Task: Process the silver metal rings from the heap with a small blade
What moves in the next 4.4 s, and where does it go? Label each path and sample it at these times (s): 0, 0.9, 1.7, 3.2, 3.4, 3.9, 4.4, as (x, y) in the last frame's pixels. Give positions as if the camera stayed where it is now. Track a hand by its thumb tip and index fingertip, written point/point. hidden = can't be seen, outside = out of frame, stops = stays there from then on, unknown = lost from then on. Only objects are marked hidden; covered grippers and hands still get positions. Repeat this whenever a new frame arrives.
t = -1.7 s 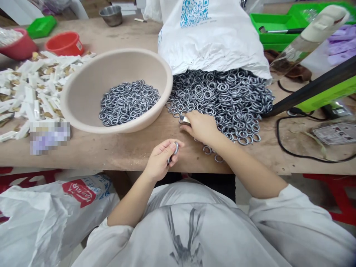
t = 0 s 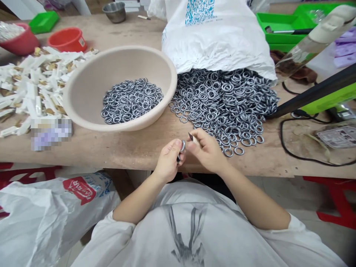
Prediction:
small blade with pale handle: (194, 139) (193, 133) (194, 147) (207, 134) (212, 139) (197, 146) (195, 148)
bunch of silver metal rings: (181, 151) (185, 152) (186, 151) (186, 156) (187, 160) stops
left hand: (184, 141)/(181, 155) (191, 140)/(191, 150) (194, 139)/(186, 151) (190, 139)/(195, 153) (197, 143)/(195, 151) (195, 143)/(189, 152) (194, 144)/(187, 153)
right hand: (186, 139)/(190, 143) (188, 140)/(195, 149) (193, 149)/(200, 154) (194, 136)/(195, 143) (198, 140)/(196, 143) (194, 149)/(202, 155) (192, 152)/(202, 157)

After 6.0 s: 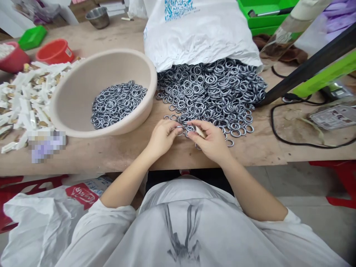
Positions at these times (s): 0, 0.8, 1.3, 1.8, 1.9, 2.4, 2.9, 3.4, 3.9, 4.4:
small blade with pale handle: (199, 131) (190, 133) (181, 143) (177, 146) (177, 145) (171, 132) (173, 142) (174, 149) (176, 125) (170, 127)
bunch of silver metal rings: (181, 129) (176, 134) (173, 140) (174, 141) (174, 142) (149, 148) (168, 150) (170, 145) (171, 159) (156, 149)
left hand: (180, 128)/(182, 129) (177, 131)/(180, 135) (172, 131)/(174, 147) (173, 132)/(172, 148) (173, 135)/(173, 151) (148, 140)/(154, 140) (172, 143)/(170, 154) (173, 144)/(168, 153) (169, 154)/(170, 168) (153, 139)/(162, 145)
right hand: (190, 131)/(188, 125) (178, 132)/(182, 132) (174, 143)/(183, 146) (172, 149)/(187, 154) (176, 141)/(189, 149) (172, 138)/(171, 130) (164, 145)/(170, 141) (170, 151)/(184, 158) (173, 129)/(181, 132) (159, 132)/(169, 137)

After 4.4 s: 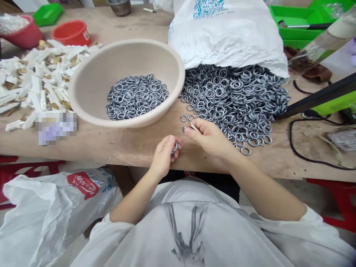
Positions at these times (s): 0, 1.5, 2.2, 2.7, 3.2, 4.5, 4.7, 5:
small blade with pale handle: (194, 127) (191, 131) (205, 134) (195, 145) (194, 122) (216, 132) (196, 146) (198, 139)
bunch of silver metal rings: (175, 148) (169, 141) (190, 155) (186, 154) (176, 153) (191, 150) (188, 151) (190, 154)
left hand: (175, 137)/(179, 144) (180, 139)/(178, 140) (200, 140)/(191, 155) (192, 137)/(186, 155) (183, 146)/(185, 149) (198, 139)/(192, 152) (196, 138)/(188, 149) (198, 145)/(190, 156)
right hand: (182, 130)/(189, 137) (183, 134)/(193, 139) (200, 136)/(197, 137) (196, 147)/(200, 154) (189, 128)/(194, 125) (205, 135)/(204, 138) (198, 146)/(199, 154) (198, 136)/(204, 148)

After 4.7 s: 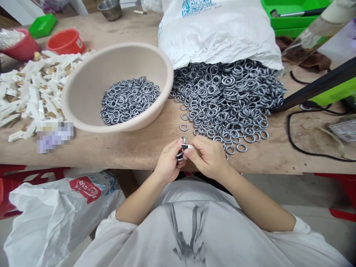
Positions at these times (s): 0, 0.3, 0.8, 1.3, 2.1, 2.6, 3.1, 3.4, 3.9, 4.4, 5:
small blade with pale handle: (187, 147) (191, 139) (182, 125) (197, 135) (181, 115) (191, 144) (189, 150) (196, 124) (197, 115) (194, 144) (195, 121)
bunch of silver metal rings: (180, 152) (182, 155) (163, 154) (182, 153) (171, 159) (179, 152) (182, 155) (186, 166) (168, 153) (181, 153) hidden
left hand: (187, 139)/(182, 150) (189, 145)/(184, 157) (166, 142)/(168, 145) (185, 141)/(185, 155) (176, 146)/(179, 146) (179, 139)/(180, 149) (188, 142)/(182, 151) (190, 150)/(186, 165) (169, 139)/(174, 146) (187, 140)/(185, 150) unknown
right hand: (187, 147)/(192, 154) (190, 136)/(198, 148) (183, 128)/(185, 130) (189, 139)/(192, 145) (183, 120)/(186, 114) (179, 142)/(183, 147) (187, 152)/(197, 159) (195, 125)/(203, 136) (189, 118)/(193, 124) (189, 143)/(191, 146) (190, 126)/(194, 124)

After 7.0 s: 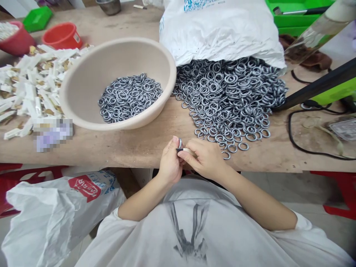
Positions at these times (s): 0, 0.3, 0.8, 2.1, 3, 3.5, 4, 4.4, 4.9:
small blade with pale handle: (183, 150) (189, 135) (191, 112) (192, 131) (194, 134) (185, 148) (200, 126) (196, 136) (201, 134)
bunch of silver metal rings: (180, 144) (182, 147) (181, 147) (185, 157) (181, 151) (181, 146) (184, 150) stops
left hand: (180, 135)/(177, 149) (182, 138)/(179, 152) (181, 142)/(184, 145) (190, 146)/(181, 163) (183, 135)/(185, 151) (181, 134)/(182, 147) (186, 139)/(184, 154) (182, 138)/(183, 155) (190, 139)/(187, 152)
right hand: (180, 150)/(192, 157) (190, 133)/(196, 144) (192, 115)/(196, 111) (193, 131)/(203, 143) (183, 139)/(183, 138) (185, 150)/(190, 152) (197, 126)/(199, 136) (187, 138)/(193, 141) (193, 137)/(190, 140)

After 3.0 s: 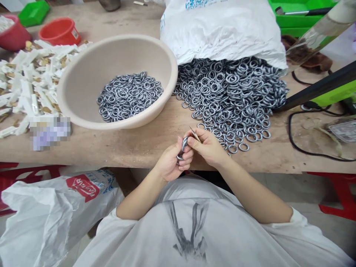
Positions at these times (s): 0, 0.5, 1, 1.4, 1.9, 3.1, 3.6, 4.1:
small blade with pale handle: (195, 135) (186, 149) (200, 127) (197, 137) (202, 135) (202, 112) (200, 139) (189, 146)
bunch of silver metal rings: (182, 151) (182, 147) (185, 150) (185, 154) (185, 152) (171, 150) (186, 156) (183, 153)
left hand: (184, 135)/(186, 152) (182, 135)/(182, 147) (187, 140)/(184, 155) (183, 139)/(184, 155) (191, 139)/(188, 152) (176, 138)/(176, 139) (196, 138)/(189, 150) (188, 135)/(184, 147)
right hand: (184, 139)/(183, 138) (186, 150)/(191, 153) (198, 127)/(199, 137) (189, 139)/(193, 141) (195, 138)/(191, 140) (192, 116)/(195, 118) (190, 143)/(188, 138) (187, 148)/(198, 153)

